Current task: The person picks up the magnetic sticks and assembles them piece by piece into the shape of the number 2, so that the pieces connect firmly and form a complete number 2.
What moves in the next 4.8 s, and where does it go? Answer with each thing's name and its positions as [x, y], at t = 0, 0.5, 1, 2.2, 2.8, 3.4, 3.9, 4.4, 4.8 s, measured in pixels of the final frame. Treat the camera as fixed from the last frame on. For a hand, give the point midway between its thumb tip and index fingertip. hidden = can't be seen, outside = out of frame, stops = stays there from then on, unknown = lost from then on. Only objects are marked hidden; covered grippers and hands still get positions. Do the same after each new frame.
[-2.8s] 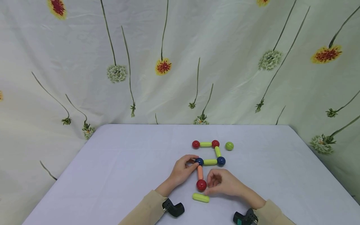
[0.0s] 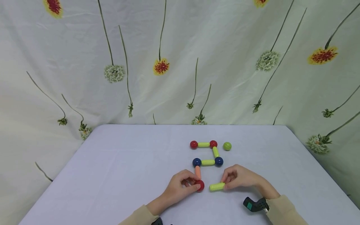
right hand: [216, 185] [214, 183] [212, 182] [210, 181] [211, 181] [216, 157] [220, 147] stops

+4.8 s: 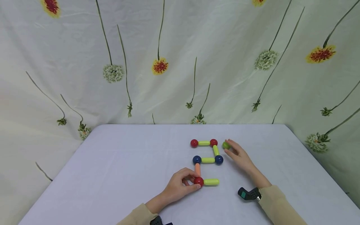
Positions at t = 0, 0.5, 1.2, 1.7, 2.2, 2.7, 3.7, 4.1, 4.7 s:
green magnetic ball: [227, 146] [227, 147] [225, 148] [226, 149] [227, 154] [229, 164] [227, 177] [226, 179] hidden
right hand: [217, 145] [219, 146] [220, 147] [217, 148] [218, 152] [220, 163] [220, 175] [219, 177] unknown

